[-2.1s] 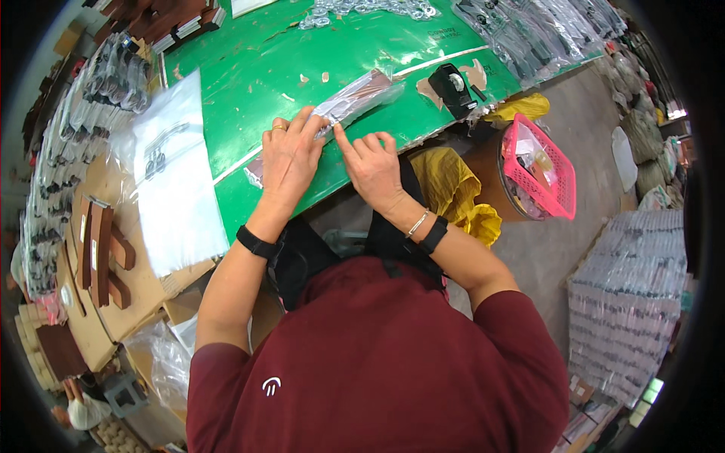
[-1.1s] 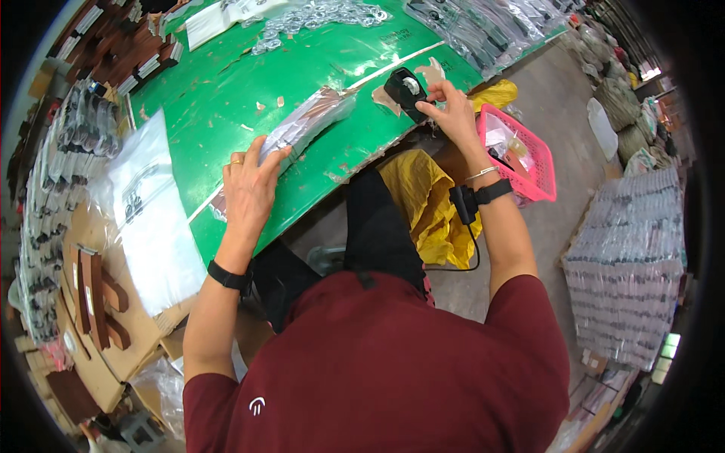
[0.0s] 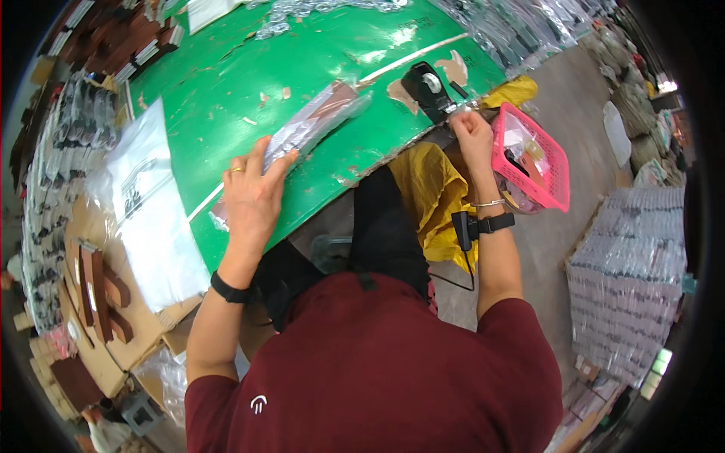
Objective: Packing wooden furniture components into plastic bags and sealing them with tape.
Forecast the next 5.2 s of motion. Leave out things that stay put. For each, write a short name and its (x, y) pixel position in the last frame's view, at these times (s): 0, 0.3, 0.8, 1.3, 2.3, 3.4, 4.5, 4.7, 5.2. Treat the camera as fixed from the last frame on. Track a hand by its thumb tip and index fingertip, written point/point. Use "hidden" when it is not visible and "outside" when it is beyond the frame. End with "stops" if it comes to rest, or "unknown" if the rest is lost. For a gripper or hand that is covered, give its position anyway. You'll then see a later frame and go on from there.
wooden parts wrapped in clear plastic: (287, 144) (299, 154) (306, 154) (302, 157) (290, 141) (290, 140) (288, 141) (286, 147) (273, 162)
left hand: (279, 175)/(292, 152) (294, 186)/(313, 160) (309, 182)/(324, 158) (313, 180)/(325, 159) (293, 169)/(302, 149) (288, 165)/(299, 144) (274, 171)/(276, 129) (268, 182)/(273, 137) (325, 151)/(337, 113)
right hand: (451, 120)/(451, 122) (372, 147)/(372, 144) (318, 143)/(321, 143) (321, 140)/(326, 146) (316, 146)/(318, 144) (312, 145)/(320, 142) (365, 113)/(372, 94) (362, 110)/(364, 106) (354, 113)/(353, 112)

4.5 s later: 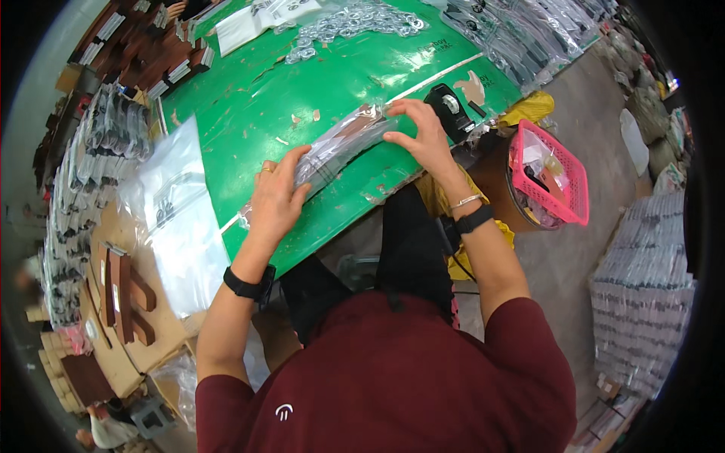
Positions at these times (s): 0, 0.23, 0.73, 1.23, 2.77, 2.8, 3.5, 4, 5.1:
wooden parts wrapped in clear plastic: (317, 161) (316, 167) (304, 180) (304, 178) (303, 184) (300, 183) (317, 199) (310, 191) (311, 175)
left hand: (304, 189)/(306, 150) (298, 199)/(304, 157) (352, 171)/(363, 134) (351, 166)/(368, 144) (352, 167)/(369, 145) (352, 167)/(369, 145) (369, 178)/(384, 153) (363, 164)/(379, 148) (344, 143)/(340, 121)
right hand: (389, 134)/(395, 116) (386, 131)/(388, 127) (379, 135)/(378, 134) (445, 123)/(460, 111) (463, 149)/(467, 152) (461, 153)/(466, 157) (379, 143)/(382, 149) (390, 153)/(393, 145) (365, 144)/(381, 134)

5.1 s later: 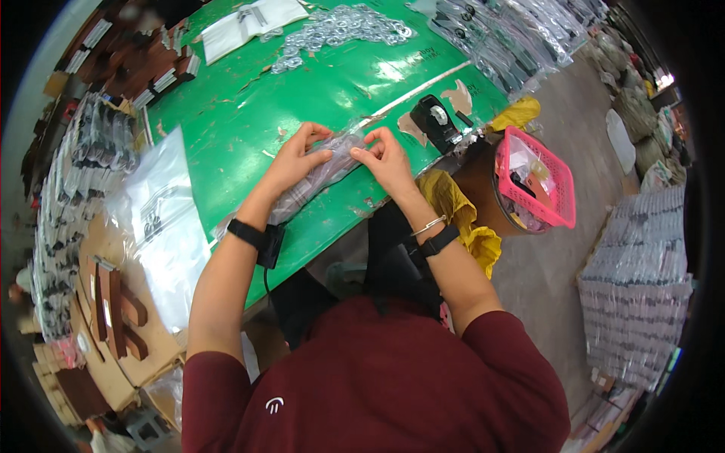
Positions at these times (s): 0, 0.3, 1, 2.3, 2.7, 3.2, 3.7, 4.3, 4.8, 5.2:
wooden parts wrapped in clear plastic: (297, 187) (288, 181) (316, 183) (537, 70) outside outside hidden hidden hidden hidden
large translucent plastic bag: hidden hidden hidden hidden hidden (222, 375) (222, 375) (230, 374) (199, 389) (198, 390)
left hand: (330, 155)/(326, 132) (265, 145)/(251, 115) (292, 254)/(272, 207) (492, 167)/(461, 99) (623, 387)/(636, 314) outside (153, 415)/(150, 410) (219, 364)/(209, 352) (165, 379)/(169, 381) (154, 357)/(162, 358)
right hand: (351, 155)/(366, 144) (381, 163)/(385, 149) (334, 244)/(333, 226) (465, 180)/(499, 122) (549, 17)/(576, 3) (426, 56)/(420, 44) (261, 245)/(255, 243) (232, 358)/(215, 336) (173, 362)/(179, 354) (171, 299)/(185, 297)

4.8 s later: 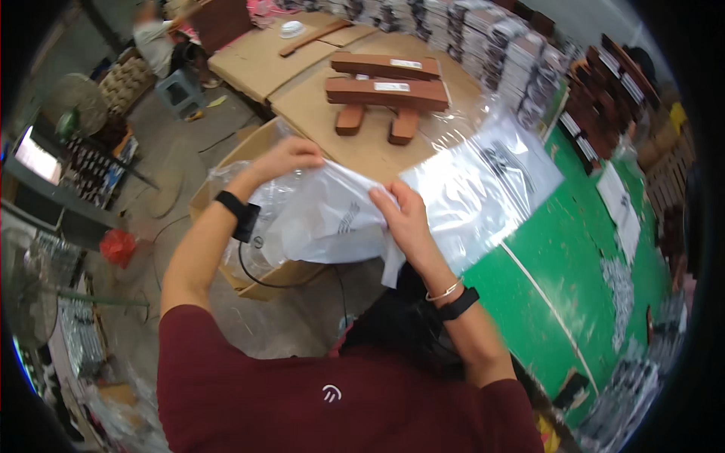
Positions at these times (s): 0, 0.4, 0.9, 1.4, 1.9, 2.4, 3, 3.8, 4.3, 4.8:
large translucent plastic bag: (331, 221) (392, 260) (420, 268) (385, 241) (353, 237) stops
small clear plastic sheet: hidden hidden hidden (495, 302) (504, 298) (483, 316) (521, 310) (524, 316) (512, 300) (545, 284)
left hand: (320, 163)/(316, 167) (418, 193)/(408, 199) (446, 232)/(433, 232) (389, 183)/(385, 193) (486, 321)/(497, 291) (482, 303)/(481, 298) (305, 161)/(301, 152) (512, 300)/(530, 292) (505, 288)/(542, 254) (574, 369)/(603, 368)
right hand: (373, 194)/(376, 198) (509, 243)/(504, 253) (505, 270)/(501, 278) (536, 304)/(534, 304) (521, 299)/(521, 304) (495, 307)/(496, 306) (558, 311)/(555, 310) (553, 322)/(562, 309) (525, 295)/(527, 279) (557, 304)/(561, 293)

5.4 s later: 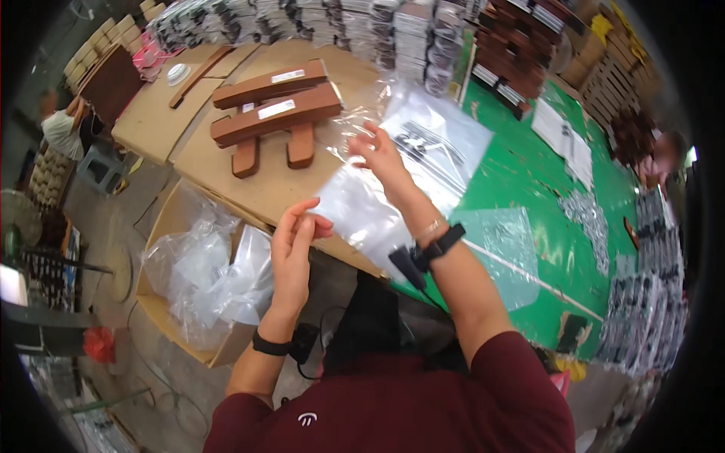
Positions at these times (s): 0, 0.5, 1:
bunch of brown wooden parts with label: (276, 114) (271, 120) (356, 236)
left hand: (314, 221)/(324, 206) (282, 219)/(288, 205) (338, 226)/(343, 212)
right hand: (350, 139)/(364, 126) (328, 109)/(329, 114) (436, 262)/(479, 212)

